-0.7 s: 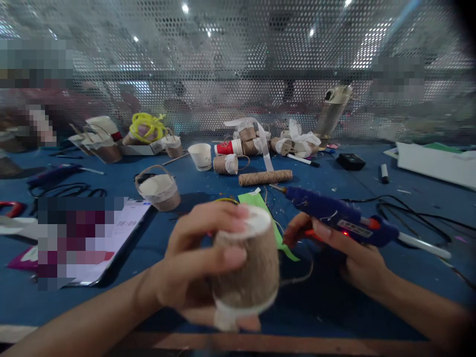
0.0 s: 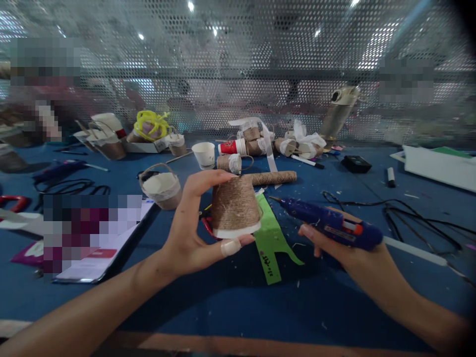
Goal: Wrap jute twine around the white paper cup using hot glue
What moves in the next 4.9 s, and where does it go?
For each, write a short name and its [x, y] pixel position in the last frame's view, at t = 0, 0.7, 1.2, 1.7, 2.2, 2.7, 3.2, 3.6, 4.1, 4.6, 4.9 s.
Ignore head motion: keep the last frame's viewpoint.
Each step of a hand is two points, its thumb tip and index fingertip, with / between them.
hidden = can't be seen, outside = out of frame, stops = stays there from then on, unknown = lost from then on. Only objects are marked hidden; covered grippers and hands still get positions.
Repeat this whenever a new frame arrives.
twine-wrapped paper cup: [236, 206] [238, 221] [234, 218] [239, 221] [240, 222] [243, 225] [240, 224] [238, 222] [236, 226] [236, 221] [248, 221]
blue hot glue gun: [333, 223] [328, 232] [356, 270] [355, 284] [359, 289] [360, 293] [362, 290] [357, 286] [355, 287] [366, 258] [349, 229]
left hand: [248, 244]/[228, 179] [244, 266]/[231, 189] [241, 269]/[224, 190] [248, 269]/[236, 188] [246, 275]/[233, 189] [250, 275]/[240, 186] [247, 273]/[242, 189] [247, 278]/[237, 191] [248, 287]/[237, 191] [246, 280]/[231, 187] [264, 276]/[243, 190]
right hand: [301, 229]/[309, 235] [302, 239]/[309, 240] [321, 264]/[337, 267] [320, 262]/[336, 271] [320, 249]/[341, 271] [322, 253]/[339, 275] [320, 247]/[342, 272] [324, 249]/[343, 271] [323, 255]/[343, 273] [321, 251]/[341, 261] [295, 246]/[300, 225]

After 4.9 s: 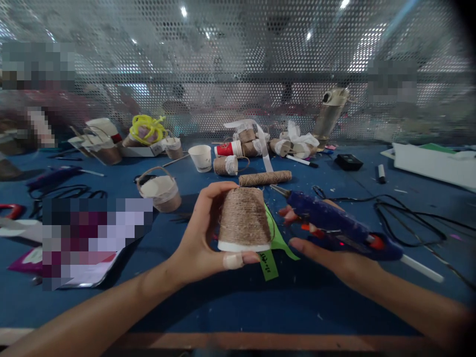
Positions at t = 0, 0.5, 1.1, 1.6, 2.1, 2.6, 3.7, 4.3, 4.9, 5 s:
twine-wrapped paper cup: [244, 219] [255, 223] [247, 214] [250, 218] [253, 223] [254, 222] [260, 217] [250, 221] [246, 217] [247, 217]
blue hot glue gun: [339, 224] [319, 236] [332, 216] [327, 215] [322, 214] [314, 212] [328, 213] [327, 241] [319, 233] [322, 234]
left hand: [260, 271]/[239, 190] [269, 265]/[251, 194] [260, 251]/[237, 187] [263, 258]/[238, 190] [271, 266]/[242, 194] [276, 265]/[241, 194] [263, 250]/[256, 188] [264, 257]/[257, 186] [259, 251]/[249, 191] [259, 250]/[248, 189]
right hand: [290, 242]/[295, 222] [284, 245]/[295, 233] [288, 235]/[292, 238] [289, 235]/[292, 242] [285, 235]/[290, 241] [279, 235]/[288, 241] [293, 220]/[297, 220] [288, 249]/[286, 223] [287, 243]/[294, 233] [288, 246]/[294, 233]

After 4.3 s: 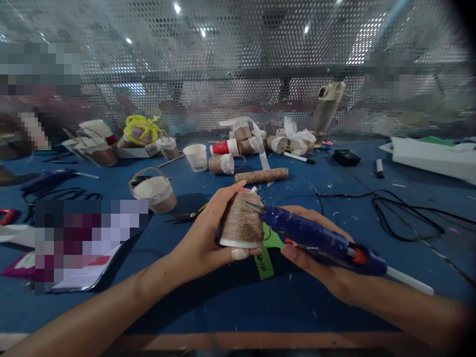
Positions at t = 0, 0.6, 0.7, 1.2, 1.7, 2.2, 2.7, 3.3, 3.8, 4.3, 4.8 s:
twine-wrapped paper cup: [242, 220] [238, 217] [239, 216] [236, 214] [261, 296] [241, 222] [234, 212] [230, 212] [233, 214] [229, 215] [229, 217]
blue hot glue gun: [320, 239] [312, 231] [314, 232] [330, 207] [297, 204] [390, 221] [342, 239] [342, 253] [341, 268] stops
roll of jute twine: [262, 176] [262, 176] [262, 176] [262, 176] [262, 176] [266, 175] [272, 173] stops
left hand: [258, 256]/[249, 185] [252, 251]/[242, 190] [252, 249]/[241, 188] [241, 259]/[235, 188] unknown
right hand: [281, 247]/[278, 221] [280, 242]/[287, 232] [281, 244]/[287, 232] [293, 217]/[292, 207] [278, 211]/[270, 215] [333, 220]/[320, 220] [306, 249]/[314, 249] [308, 256]/[331, 259] [308, 263]/[331, 264] [309, 261]/[333, 262] [307, 259]/[334, 263]

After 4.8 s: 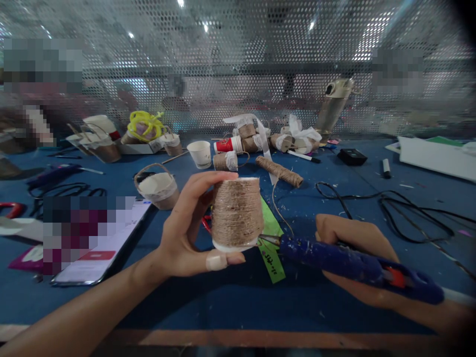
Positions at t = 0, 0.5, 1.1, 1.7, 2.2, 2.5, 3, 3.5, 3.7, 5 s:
twine-wrapped paper cup: [237, 214] [234, 214] [234, 214] [243, 208] [251, 208] [249, 206] [256, 215] [260, 219] [261, 220] [262, 214]
blue hot glue gun: [354, 266] [354, 262] [354, 262] [349, 222] [325, 215] [334, 210] [336, 209] [333, 210] [333, 210] [329, 210]
left hand: [242, 266]/[229, 179] [238, 271]/[224, 174] [234, 275]/[223, 174] [253, 257]/[228, 177] [264, 254]/[237, 182] [260, 250]/[237, 180] [262, 259]/[245, 187] [264, 262]/[249, 191] [264, 263]/[249, 193] [266, 248]/[262, 188]
right hand: [315, 259]/[344, 263] [316, 257]/[345, 261] [316, 259]/[343, 262] [302, 238]/[309, 230] [285, 243]/[283, 227] [289, 227]/[296, 230] [292, 222]/[300, 228] [292, 225]/[300, 223] [290, 225]/[299, 225] [294, 218]/[303, 216]

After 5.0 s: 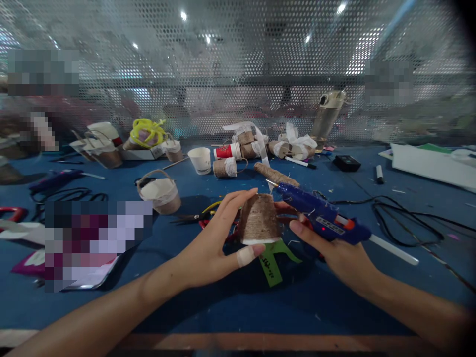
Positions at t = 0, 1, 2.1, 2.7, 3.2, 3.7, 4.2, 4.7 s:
twine-wrapped paper cup: [260, 219] [249, 223] [248, 258] [230, 221] [225, 213] [232, 218] [236, 224] [236, 224]
blue hot glue gun: [323, 215] [314, 239] [327, 202] [315, 214] [339, 241] [341, 259] [342, 275] [340, 277]
left hand: [263, 252]/[259, 194] [261, 246]/[255, 198] [243, 337]/[239, 217] [238, 279]/[216, 187] [226, 266]/[222, 186] [236, 268]/[228, 195] [248, 264]/[241, 205] [252, 266]/[243, 208]
right hand: [290, 223]/[299, 220] [285, 244]/[282, 230] [293, 213]/[293, 214] [292, 221]/[306, 225] [307, 245]/[324, 253] [309, 263]/[331, 266] [311, 276]/[329, 271] [313, 272]/[331, 269]

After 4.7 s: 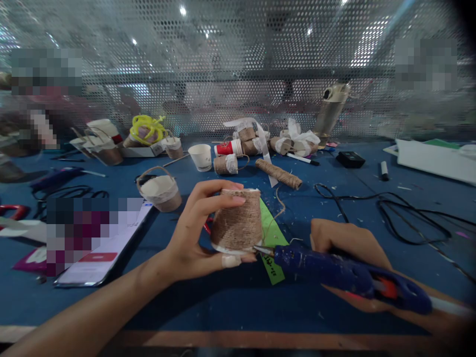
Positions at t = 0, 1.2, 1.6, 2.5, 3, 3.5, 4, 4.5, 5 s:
twine-wrapped paper cup: [237, 221] [231, 221] [231, 218] [243, 237] [250, 247] [237, 230] [248, 234] [254, 235] [258, 240]
blue hot glue gun: [345, 275] [345, 267] [341, 263] [310, 220] [316, 213] [331, 205] [330, 206] [321, 209] [317, 211]
left hand: [254, 263]/[245, 205] [244, 277]/[234, 198] [240, 270]/[230, 193] unknown
right hand: [317, 270]/[336, 266] [312, 269]/[334, 264] [312, 263]/[332, 260] [284, 267]/[282, 244] [281, 251]/[282, 243] [300, 237]/[305, 234] [295, 234]/[300, 236] [288, 236]/[290, 241] [280, 246]/[290, 247]

